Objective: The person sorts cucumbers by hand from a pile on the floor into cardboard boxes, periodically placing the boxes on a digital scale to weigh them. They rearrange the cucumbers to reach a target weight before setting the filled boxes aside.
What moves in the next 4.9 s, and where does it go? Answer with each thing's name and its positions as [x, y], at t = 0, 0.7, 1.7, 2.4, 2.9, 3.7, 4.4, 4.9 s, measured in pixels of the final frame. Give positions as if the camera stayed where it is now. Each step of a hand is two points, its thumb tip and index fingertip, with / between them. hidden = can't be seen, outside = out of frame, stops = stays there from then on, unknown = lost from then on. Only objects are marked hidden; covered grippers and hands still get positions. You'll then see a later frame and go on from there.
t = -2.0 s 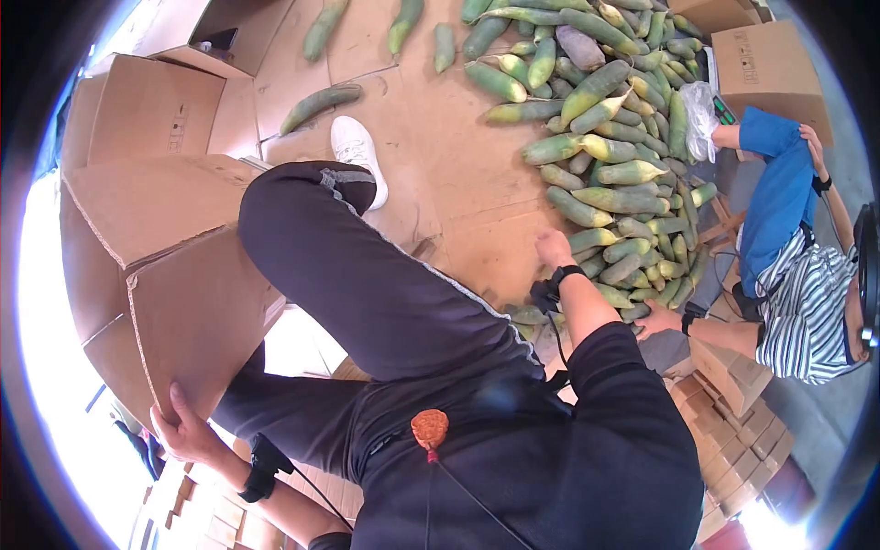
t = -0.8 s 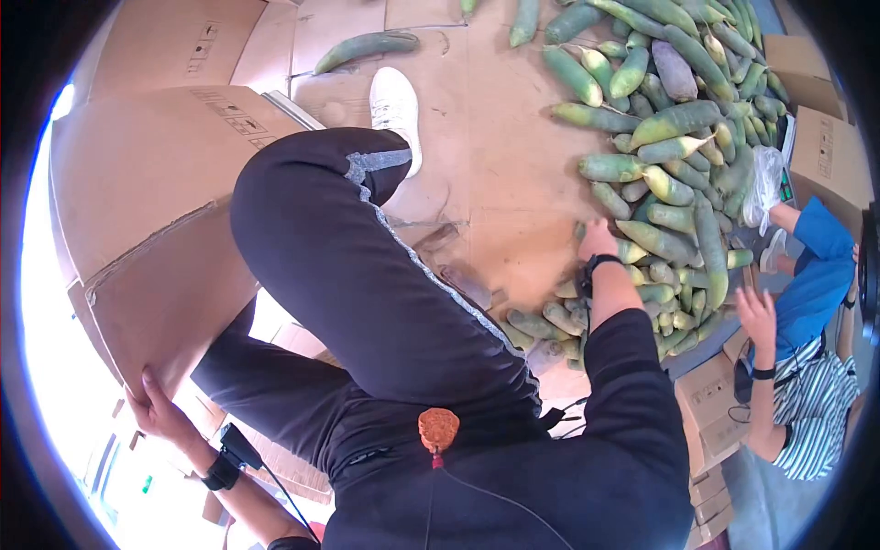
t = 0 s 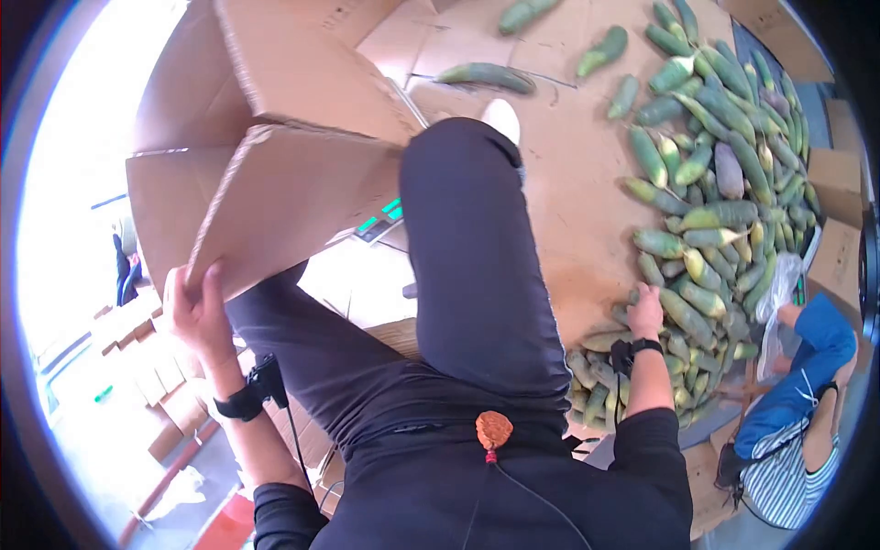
thick green cucumber with yellow tip: [643, 298] [609, 27] hidden hidden hidden hidden hidden hidden
long pale green cucumber: hidden hidden [625, 348] [625, 348] [628, 332] [607, 349] [580, 97] [279, 78]
left hand: [209, 265]/[196, 266] [211, 270]/[191, 286] [216, 264]/[193, 265] [211, 252]/[184, 253] [202, 252]/[190, 246] [213, 255]/[189, 258] [212, 264]/[191, 281] [212, 264]/[191, 282]
right hand: [635, 309]/[639, 289] [767, 219]/[796, 80] [635, 204]/[636, 190] [596, 350]/[601, 344] [606, 321]/[608, 322] [613, 325]/[617, 318] [661, 214]/[654, 162] [119, 158]/[153, 148]

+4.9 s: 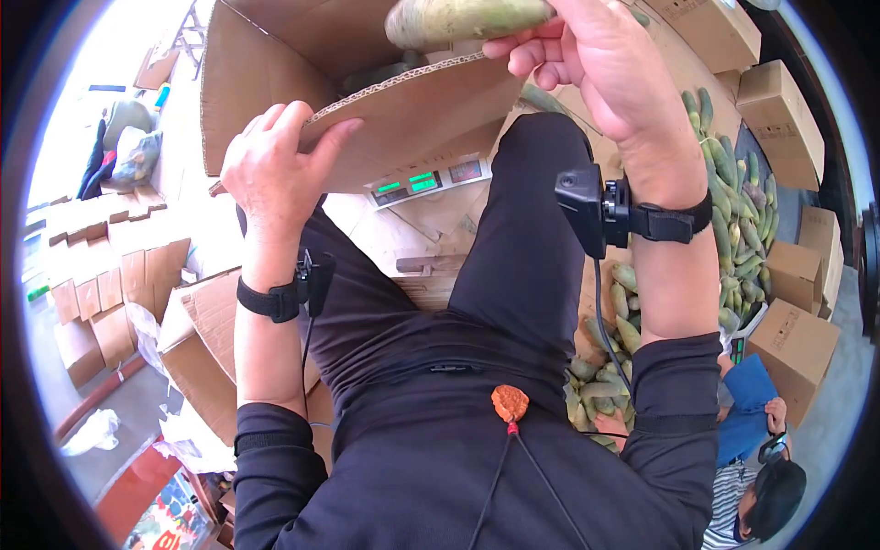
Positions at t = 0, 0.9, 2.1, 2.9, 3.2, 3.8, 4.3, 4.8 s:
short green cucumber: [603, 334] [603, 334] [603, 334] [604, 324] [601, 326] [600, 326] [603, 329] [675, 166]
left hand: [355, 121]/[305, 130] [310, 126]/[284, 131] [316, 128]/[287, 114] [303, 123]/[285, 116] [309, 122]/[286, 117] [316, 124]/[290, 114] [324, 123]/[296, 110] [327, 130]/[298, 119]
right hand: outside [588, 292]/[585, 291] [555, 338]/[550, 337] [600, 330]/[603, 324] [600, 335]/[600, 333] [600, 328]/[599, 326] [607, 337]/[610, 335] [724, 199]/[738, 198]

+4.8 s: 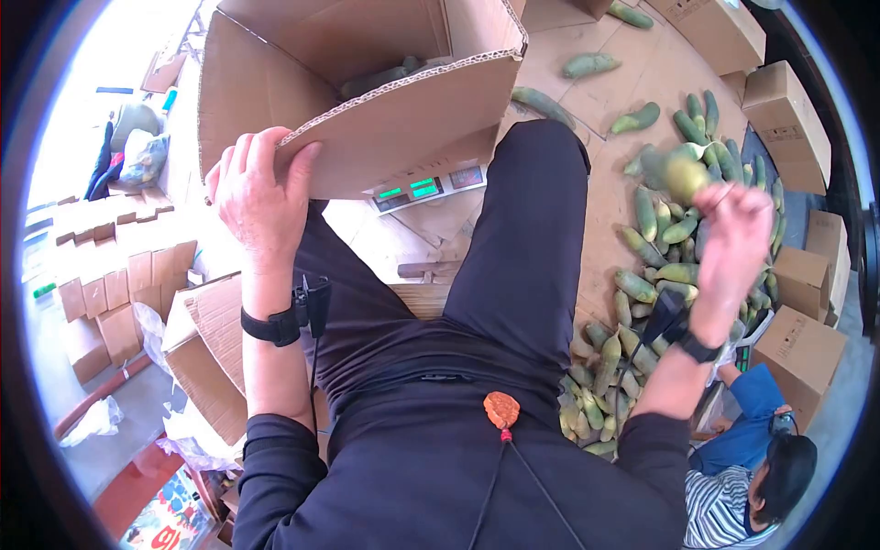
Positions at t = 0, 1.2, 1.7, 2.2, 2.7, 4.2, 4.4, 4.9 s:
small green cucumber: hidden hidden hidden [592, 348] [570, 339] hidden hidden hidden
left hand: [312, 143]/[284, 133] [304, 150]/[280, 137] [306, 144]/[286, 130] [303, 136]/[283, 122] [286, 141]/[263, 132] [307, 164]/[279, 133] [284, 185]/[256, 148] [208, 252]/[182, 237]
right hand: [723, 207]/[737, 205] [604, 272]/[603, 267] [580, 326]/[584, 318] [559, 348]/[567, 332] [554, 352]/[554, 343] [518, 35]/[506, 6] [493, 34]/[486, 6] [475, 27]/outside

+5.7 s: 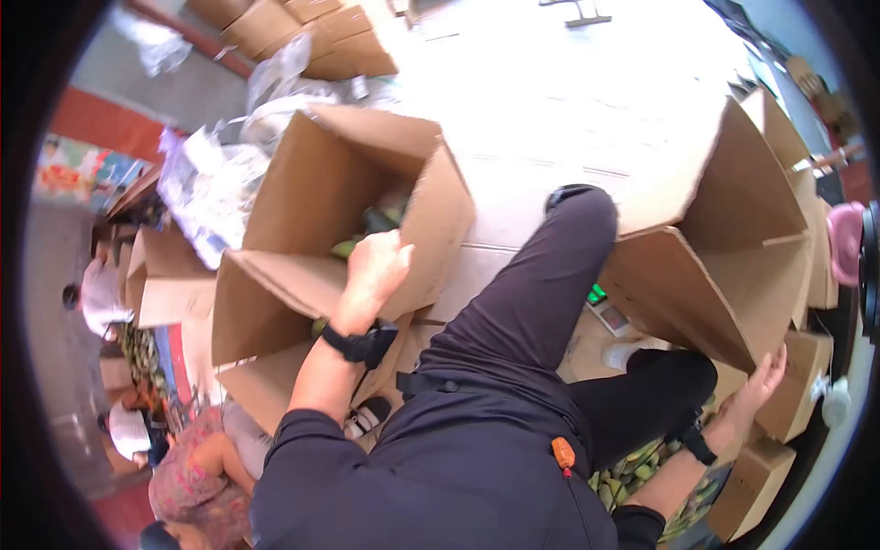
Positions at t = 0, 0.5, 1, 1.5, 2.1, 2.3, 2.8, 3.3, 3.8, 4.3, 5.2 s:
open cardboard box: [708, 247] [708, 247] [724, 249] [716, 211] [584, 76] [511, 75] [448, 94] [472, 77] [462, 80] [460, 85] [457, 90]
left hand: [411, 246]/[398, 245] [484, 208]/[483, 156] [708, 205]/[681, 176] [664, 124]/[647, 127] [479, 19]/[475, 19] [415, 35]/[406, 36] [357, 79]/[347, 81] [506, 118]/[498, 99] [477, 118]/[479, 105] [411, 114]/[404, 113] [417, 144]/[419, 142]
right hand: [771, 357]/[781, 343] [772, 360]/[785, 348] [777, 340]/[773, 344] [787, 300]/[779, 302] [700, 103]/[698, 117] [607, 115]/[608, 123] [565, 114]/[567, 127] [661, 290]/[652, 301] [644, 329]/[636, 339] [624, 319]/[618, 329] [624, 329]/[618, 334]

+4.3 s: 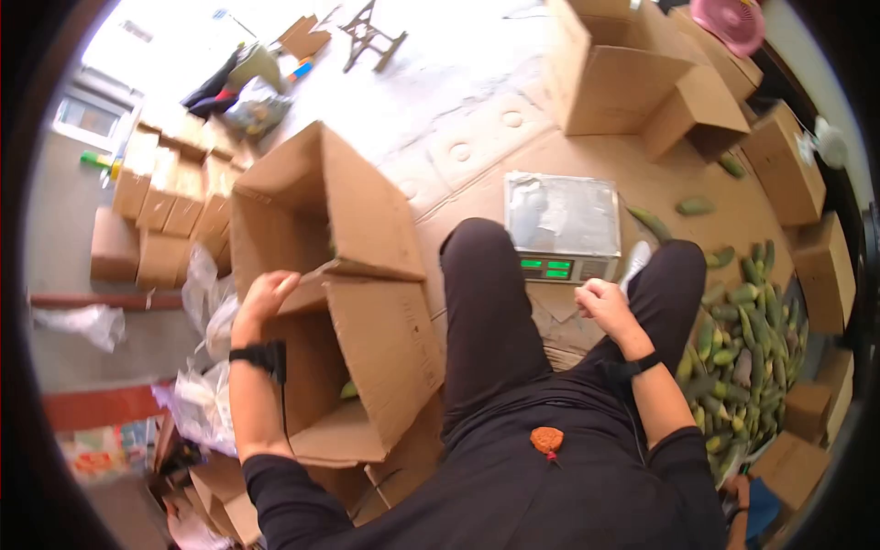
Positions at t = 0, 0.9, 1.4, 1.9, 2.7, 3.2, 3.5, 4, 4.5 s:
left hand: [299, 280]/[296, 280] [322, 295]/[323, 291] [312, 284]/[313, 279] [483, 189]/[532, 178] [700, 318]/[700, 278] [649, 233]/[645, 187] [624, 129]/[618, 84] [623, 72]/[624, 46] [608, 26]/[599, 17]
right hand: [578, 291]/[579, 301] [583, 300]/[583, 304] [595, 299]/[594, 303] [629, 287]/[623, 295] [690, 244]/[651, 233] [683, 201]/[649, 191] [663, 182]/[654, 177] [635, 182]/[629, 179] [636, 178]/[629, 175]

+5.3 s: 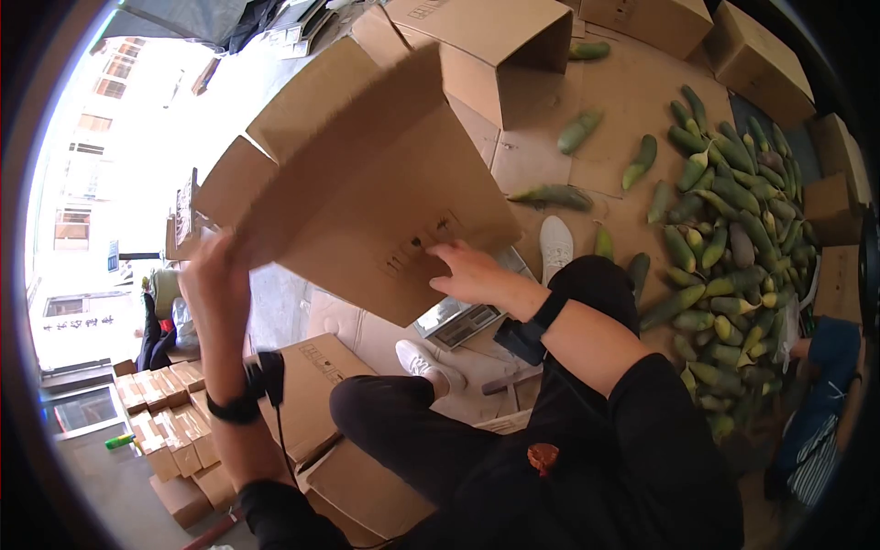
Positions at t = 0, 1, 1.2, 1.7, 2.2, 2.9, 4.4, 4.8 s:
open cardboard box: [357, 192] [393, 296] [408, 291] [413, 301] [418, 283] [427, 258] [363, 293] [379, 287]
long dark green cucumber: [638, 275] [638, 275] [638, 275] [638, 275] [638, 275] [631, 289] [435, 338] hidden
left hand: [247, 243]/[242, 240] [386, 447]/[387, 436] [392, 444]/[390, 434] [402, 438]/[391, 422] [401, 421]/[387, 416] [390, 422]/[387, 414] [358, 441]/[331, 408] [328, 430]/[339, 408]
right hand: [433, 282]/[436, 256] [475, 372]/[463, 354] [487, 419]/[471, 390] [700, 294]/[692, 283] [634, 347]/[634, 342] [608, 332]/[624, 331] [451, 332]/[446, 310] [466, 290]/[462, 282]

